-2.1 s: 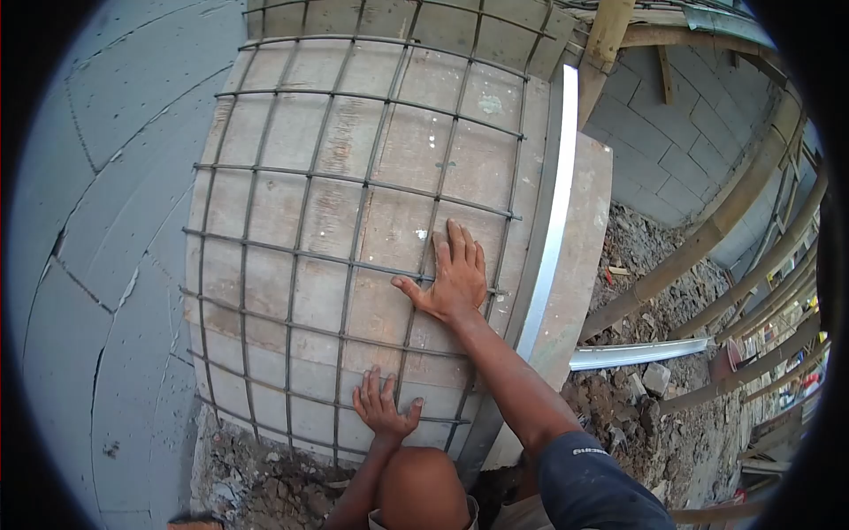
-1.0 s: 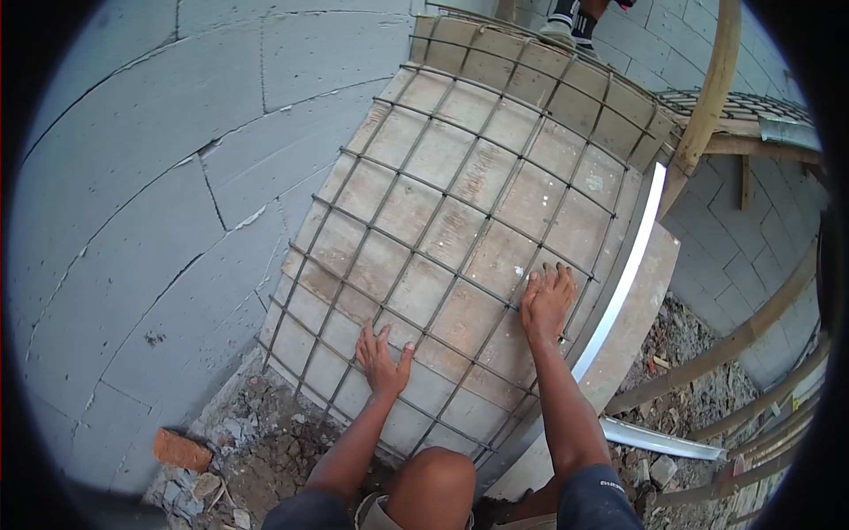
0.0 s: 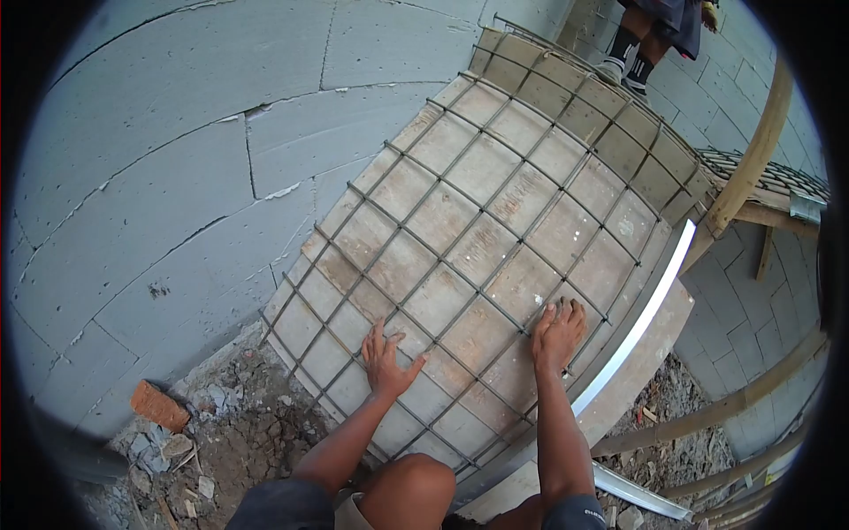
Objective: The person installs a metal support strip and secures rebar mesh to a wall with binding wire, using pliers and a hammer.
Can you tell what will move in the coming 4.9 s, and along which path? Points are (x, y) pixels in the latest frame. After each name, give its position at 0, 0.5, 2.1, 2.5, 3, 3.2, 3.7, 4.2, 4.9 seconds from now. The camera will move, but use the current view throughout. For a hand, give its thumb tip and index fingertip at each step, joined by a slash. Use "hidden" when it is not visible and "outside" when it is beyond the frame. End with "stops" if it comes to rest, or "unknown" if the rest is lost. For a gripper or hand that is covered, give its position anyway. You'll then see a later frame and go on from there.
left hand: (424, 355)/(402, 339) (423, 358)/(402, 342) outside unknown
right hand: (552, 309)/(566, 300) (518, 242)/(531, 226) outside unknown

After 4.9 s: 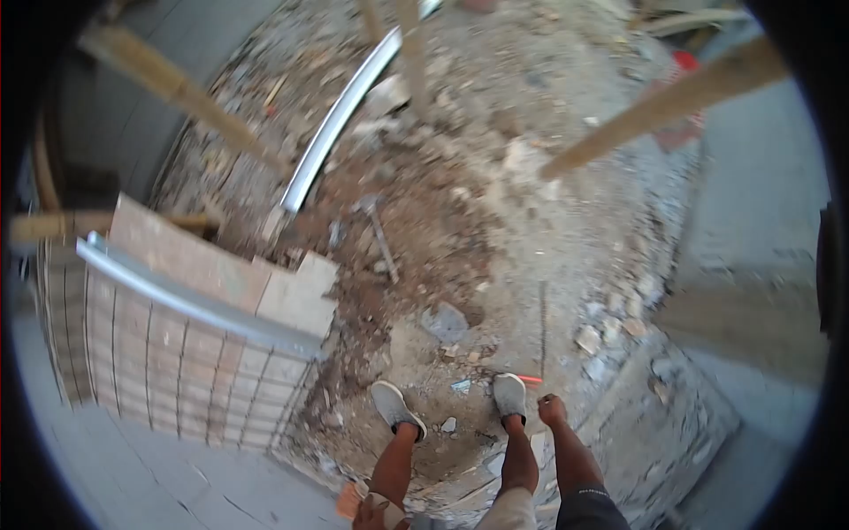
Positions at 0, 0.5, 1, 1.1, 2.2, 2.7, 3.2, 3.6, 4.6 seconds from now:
short ribbed steel rod: (543, 329) (542, 324) (508, 355) (459, 392) (188, 456) (182, 462) (178, 467) (197, 458) (193, 456)
left hand: (407, 521)/(386, 504) (452, 511)/(431, 507) outside outside unknown
right hand: (538, 400)/(542, 401) (539, 352)/(547, 348) (538, 364)/(554, 362) (491, 393)/(515, 383) (201, 453)/(207, 447) unknown

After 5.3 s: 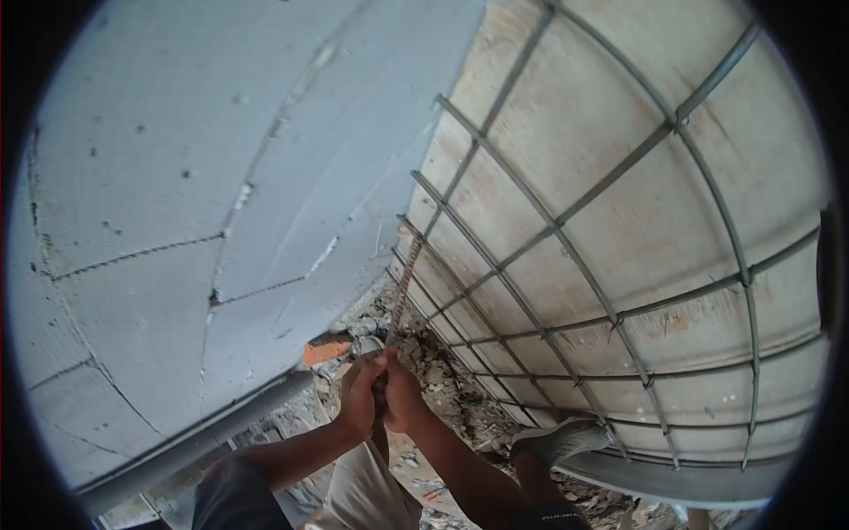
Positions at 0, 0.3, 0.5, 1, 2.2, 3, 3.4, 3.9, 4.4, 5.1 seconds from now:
short ribbed steel rod: (401, 299) (399, 299) (398, 298) (394, 305) (354, 282) (377, 307) (388, 295) (404, 281) (406, 286) (339, 297)
left hand: (385, 362)/(393, 358) (382, 360)/(387, 356) (378, 359)/(386, 356) (378, 358)/(386, 361) (310, 322)/(339, 321) (379, 357)/(388, 358) (371, 350)/(383, 351) (367, 364)/(380, 356) (391, 380)/(391, 359) (331, 388)/(340, 371)
right hand: (395, 352)/(374, 368) (388, 351)/(367, 366) (386, 352)/(366, 366) (368, 356)/(369, 363) (327, 315)/(309, 320) (386, 349)/(362, 358) (385, 341)/(360, 351) (391, 343)/(366, 374) (408, 347)/(379, 369) (351, 357)/(320, 380)

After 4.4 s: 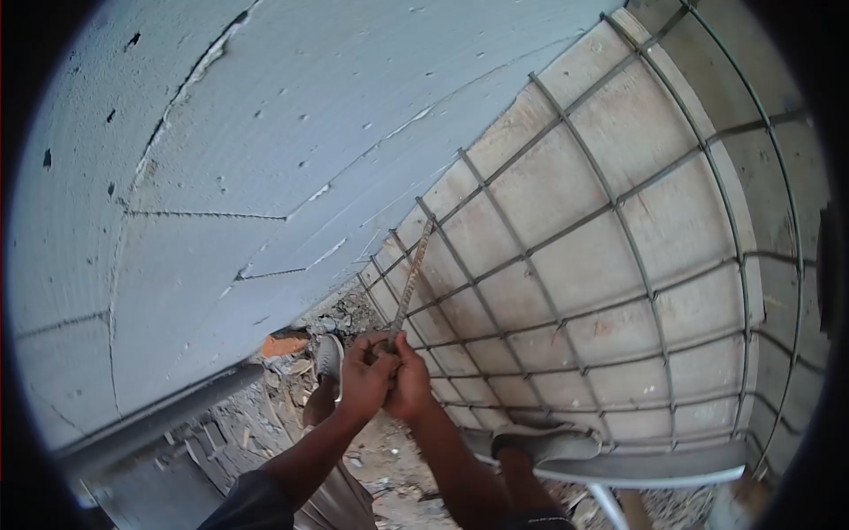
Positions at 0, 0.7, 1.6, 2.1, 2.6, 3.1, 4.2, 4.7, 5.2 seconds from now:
short ribbed steel rod: (411, 285) (375, 284) (435, 255) (454, 252) (440, 257) (454, 246) (541, 171) (551, 168) (527, 183)
left hand: (392, 357)/(391, 341) (356, 355)/(360, 343) (402, 320)/(410, 312) (427, 338)/(432, 319) (400, 331)/(411, 316) (390, 333)/(409, 319) (476, 246)/(494, 247) (488, 268)/(492, 256) (458, 283)/(465, 261)
right hand: (407, 332)/(383, 348) (373, 332)/(345, 349) (426, 299)/(397, 318) (433, 302)/(413, 335) (427, 305)/(394, 319) (429, 303)/(390, 337) (507, 219)/(464, 238) (499, 228)/(438, 227) (503, 254)/(446, 260)

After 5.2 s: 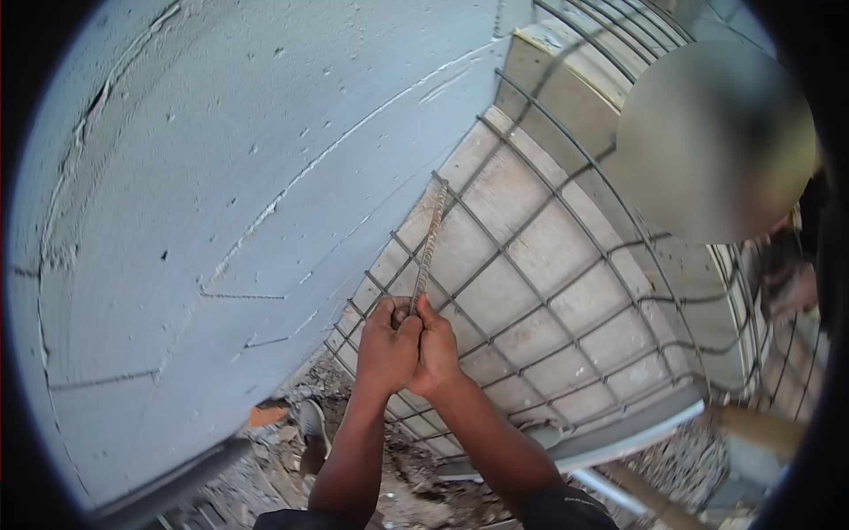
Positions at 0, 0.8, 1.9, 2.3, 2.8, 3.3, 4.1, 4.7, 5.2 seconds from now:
short ribbed steel rod: (428, 254) (467, 170) (527, 217) (507, 199) (511, 201) (445, 213) (381, 355) outside outside
left hand: (401, 316)/(403, 304) (434, 177)/(445, 189) (500, 281)/(484, 276) (496, 263)/(481, 242) (500, 240)/(482, 234) (296, 469)/(297, 464) (228, 468)/(232, 459) (218, 477)/(221, 466) outside
right hand: (423, 296)/(391, 305) (444, 175)/(412, 159) (497, 256)/(463, 269) (496, 242)/(465, 253) (488, 233)/(466, 247) (431, 223)/(397, 240) (358, 381)/(357, 385) outside outside

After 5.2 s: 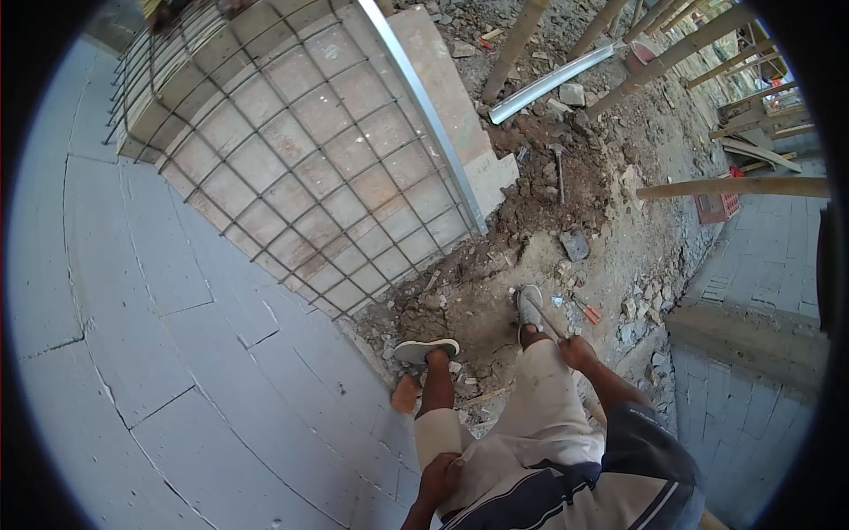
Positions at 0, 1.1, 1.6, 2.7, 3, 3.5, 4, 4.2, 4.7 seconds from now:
short ribbed steel rod: (548, 323) (590, 272) (589, 270) (575, 281) (575, 281) (575, 281) (575, 281) hidden hidden
small steel nail: hidden hidden hidden hidden hidden hidden hidden (515, 226) (499, 241)
left hand: (464, 463)/(462, 460) (462, 233)/(456, 221) (453, 219)/(449, 209) (472, 234)/(458, 214) (468, 228)/(455, 215) (461, 225)/(455, 217) (460, 225)/(455, 218) (461, 226)/(455, 220) (472, 233)/(455, 219)
right hand: (559, 340)/(569, 344) (581, 288)/(590, 289) (578, 284)/(588, 286) (569, 205)/(570, 204) (534, 161)/(539, 161) (531, 151)/(534, 151) (521, 190)/(524, 185) (517, 227)/(517, 224) (501, 245)/(502, 240)

